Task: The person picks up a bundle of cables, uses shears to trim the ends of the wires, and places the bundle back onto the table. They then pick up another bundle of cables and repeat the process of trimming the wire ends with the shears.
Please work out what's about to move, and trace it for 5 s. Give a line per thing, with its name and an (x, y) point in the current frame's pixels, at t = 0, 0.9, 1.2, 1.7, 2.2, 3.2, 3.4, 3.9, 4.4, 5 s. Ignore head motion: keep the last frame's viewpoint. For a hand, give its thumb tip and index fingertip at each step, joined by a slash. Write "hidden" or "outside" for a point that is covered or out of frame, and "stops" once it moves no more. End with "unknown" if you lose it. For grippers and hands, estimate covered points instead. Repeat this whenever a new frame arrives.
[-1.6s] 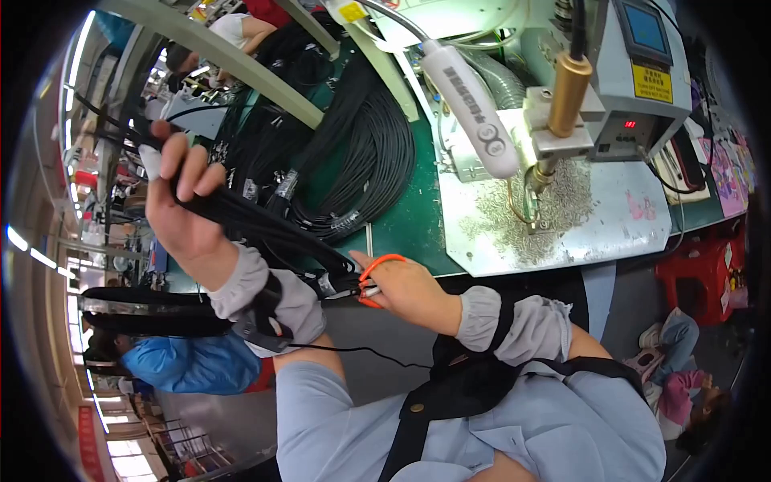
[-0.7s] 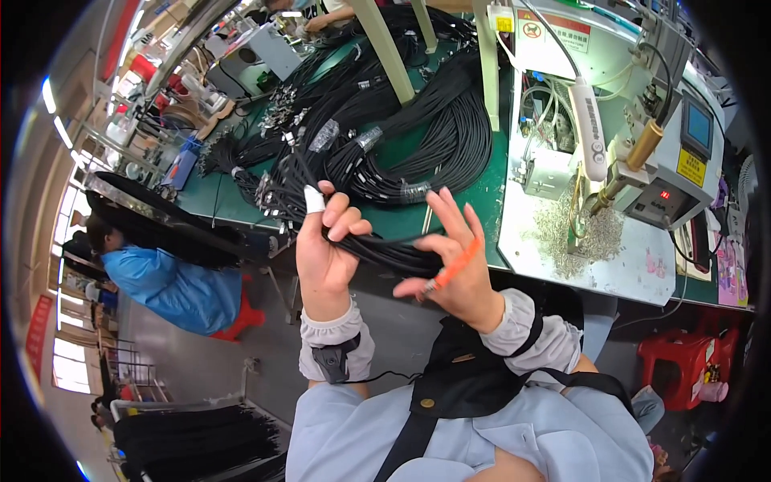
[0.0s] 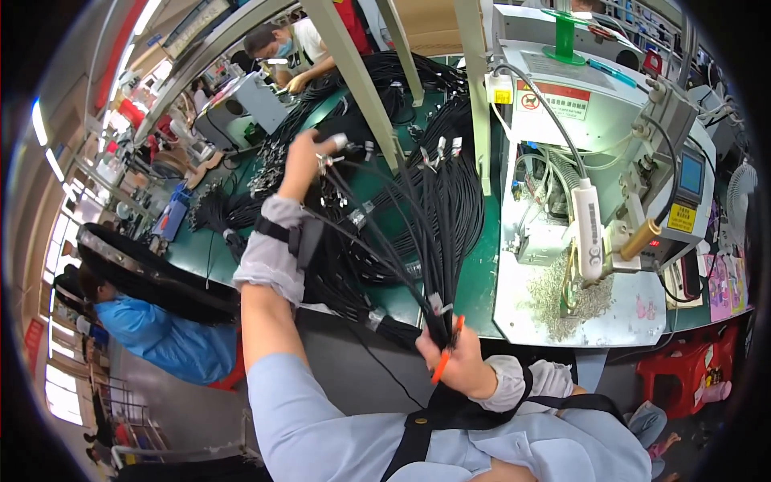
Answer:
orange-handled shears: (447, 349) (432, 346) (432, 350) (462, 405) (550, 444) (491, 377) (514, 383) (486, 373) (532, 367) (513, 358)
black cable bundle with connectors: (434, 289) (412, 296) (386, 295) (346, 301) (354, 306) (410, 376) (420, 381) (423, 367) (330, 390) (414, 341)
left hand: (337, 140)/(318, 140) (364, 311)/(400, 291) (342, 247)/(384, 224) (322, 246)/(322, 239) (317, 247)/(311, 243) (449, 376)/(447, 359) (458, 375)/(457, 356) (472, 377)/(467, 355) (255, 343)/(269, 326) (460, 345)/(460, 320)
right hand: (421, 336)/(430, 338) (405, 343)/(413, 336) (407, 362)/(410, 348) (432, 412)/(438, 411) (523, 456)/(528, 447) (449, 366)/(440, 346) (465, 381)/(459, 365) (454, 382)/(444, 354) (499, 354)/(488, 353) (471, 350)/(462, 346)

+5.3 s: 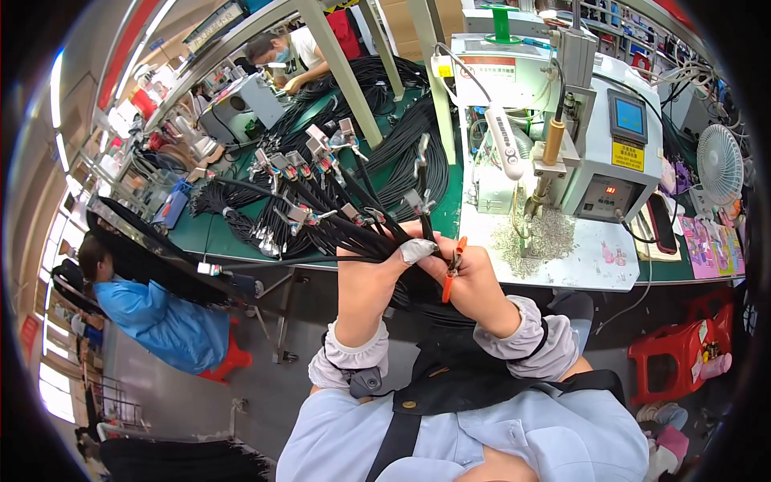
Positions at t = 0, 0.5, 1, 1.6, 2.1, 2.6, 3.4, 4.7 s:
orange-handled shears: (454, 265) (462, 269) (654, 321) (620, 348) (548, 331) (540, 326) (555, 308) (540, 315)
black cable bundle with connectors: (379, 239) (378, 238) (517, 301) (520, 316) (501, 312) (444, 307) (503, 297) (478, 277)
left hand: (422, 239)/(422, 223) (423, 235)/(413, 206) (513, 315)/(527, 288) (521, 342)/(537, 322) (518, 328)/(532, 312) (513, 325)/(518, 312) (518, 312)/(521, 296) (500, 290)/(503, 282)
right hand: (422, 260)/(420, 254) (430, 258)/(424, 258) (657, 285)/(629, 268) (576, 356)/(597, 293) (536, 333)/(541, 283) (520, 323)/(519, 290) (531, 296)/(537, 267) (522, 295)/(525, 285)

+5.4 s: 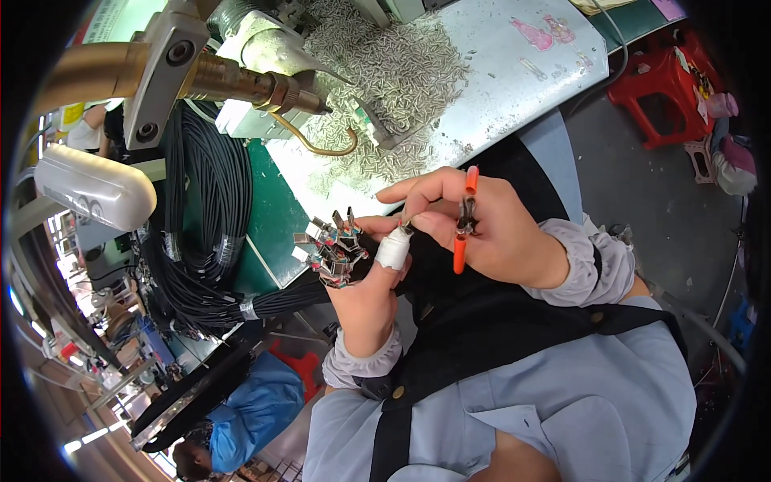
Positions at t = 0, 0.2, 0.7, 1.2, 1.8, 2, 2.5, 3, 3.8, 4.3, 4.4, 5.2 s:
orange-handled shears: (465, 219) (467, 218) (443, 222) (385, 100) (380, 105) (385, 103) (428, 159) (467, 230) (459, 197) (486, 204) (479, 240) (473, 204)
black cable bundle with connectors: (340, 253) (329, 251) (326, 219) (351, 197) (362, 211) (355, 212) (358, 227) (331, 236) (355, 245) (332, 246) (339, 248) (332, 238)
left hand: (400, 240)/(384, 224) (390, 240)/(377, 224) (372, 212)/(367, 198) (340, 141)/(341, 135) (335, 147)/(342, 139) (335, 146)/(347, 136) (397, 218)/(397, 195) (379, 222)/(371, 200) (406, 221)/(387, 202) (392, 226)/(375, 208) stops
right hand: (418, 217)/(419, 207) (430, 230)/(449, 215) (427, 235)/(456, 230) (379, 114)/(393, 122) (378, 116)/(391, 122) (376, 116)/(390, 118) (400, 188)/(397, 171) (422, 206)/(401, 190) (420, 202)/(422, 194) (438, 211)/(436, 193) (433, 200)/(430, 185) (421, 222)/(431, 205)

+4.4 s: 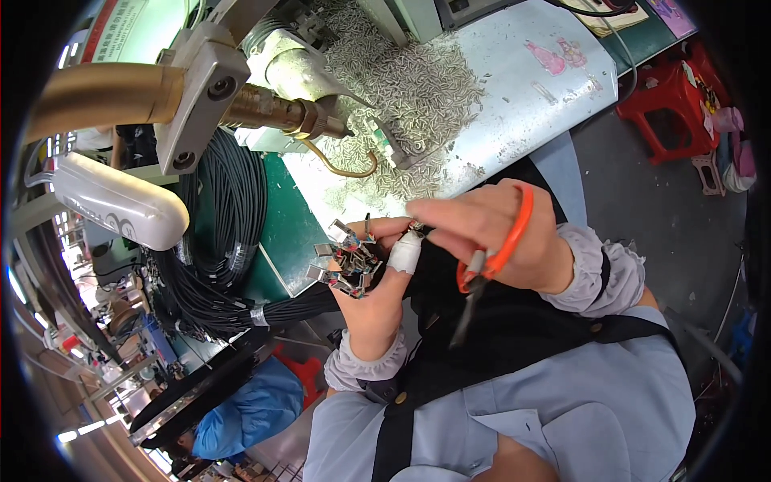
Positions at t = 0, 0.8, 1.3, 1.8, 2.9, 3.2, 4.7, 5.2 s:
orange-handled shears: (488, 259) (483, 225) (448, 239) (402, 120) (444, 203) (474, 206) (459, 236) (469, 205)
black cable bundle with connectors: (354, 261) (348, 252) (339, 231) (366, 225) (363, 243) (351, 243) (341, 263) (323, 195)
left hand: (410, 246)/(392, 225) (410, 243)/(393, 225) (386, 225)/(378, 212) (356, 162)/(358, 151) (397, 228)/(397, 210) (406, 250)/(400, 223) (399, 244)/(383, 231) (366, 193)/(365, 181)
right hand: (446, 220)/(444, 206) (434, 240)/(444, 224) (431, 252)/(452, 239) (392, 134)/(408, 140) (428, 178)/(437, 164) (431, 222)/(414, 191) (433, 247)/(448, 227) (433, 217)/(459, 219)

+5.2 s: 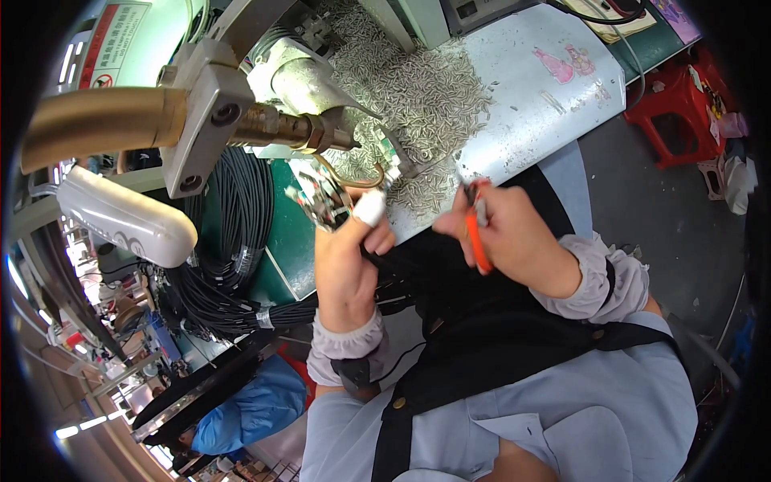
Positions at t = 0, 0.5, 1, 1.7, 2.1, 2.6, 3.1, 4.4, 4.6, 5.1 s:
orange-handled shears: (475, 214) (405, 132) (411, 134) (469, 182) (459, 199) (410, 124) (404, 132) (491, 221) (552, 200) (473, 232)
black cable bundle with connectors: (329, 202) (371, 231) (370, 233) (364, 258) (342, 262) (370, 233) (370, 233) (362, 269) (347, 274) (387, 257)
left hand: (372, 201)/(371, 189) (358, 170)/(363, 164) (363, 175)/(369, 167) (413, 249)/(413, 224) (390, 241)/(379, 226) (363, 166)/(366, 162) (360, 176)/(366, 164) (403, 255)/(397, 226) (397, 257)/(387, 227) (428, 253)/(430, 232)
right hand: (438, 226)/(465, 228) (397, 145)/(403, 147) (402, 148)/(408, 148) (434, 201)/(442, 207) (422, 220)/(428, 227) (398, 139)/(413, 142) (397, 145)/(417, 142) (451, 216)/(435, 202) (496, 177)/(481, 145) (433, 232)/(435, 221)

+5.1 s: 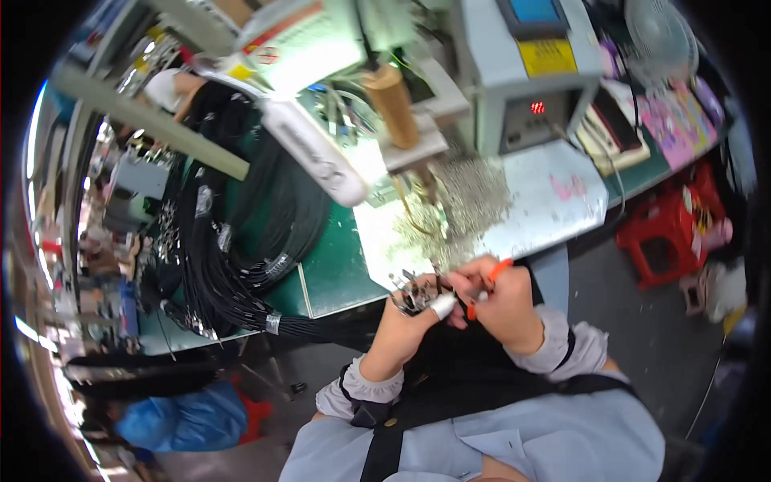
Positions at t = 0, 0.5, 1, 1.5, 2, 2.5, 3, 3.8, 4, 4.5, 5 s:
orange-handled shears: (484, 289) (498, 313) (505, 311) (486, 302) (479, 322) (463, 305) (494, 270) (454, 221) (457, 220) (467, 259) (486, 305)
black cable bundle with connectors: (417, 295) (433, 294) (428, 296) (415, 304) (389, 308) (382, 303) (392, 237) (415, 278) (412, 279) (416, 302) (397, 293)
left hand: (448, 299)/(452, 285) (456, 306)/(457, 293) (456, 309)/(460, 297) (446, 304)/(440, 296) (431, 307)/(424, 296) (425, 300)/(416, 287) (420, 244)/(422, 236) (417, 230)/(420, 230) (418, 229)/(422, 230) (448, 305)/(453, 290) (432, 302)/(430, 276)
right hand: (456, 284)/(460, 276) (471, 295)/(460, 287) (477, 302)/(471, 299) (459, 291)/(451, 282) (455, 293)/(454, 289) (447, 315)/(462, 301) (461, 271)/(468, 280) (448, 224)/(454, 224) (447, 222)/(452, 225) (453, 269)/(452, 265) (458, 288)/(461, 276)

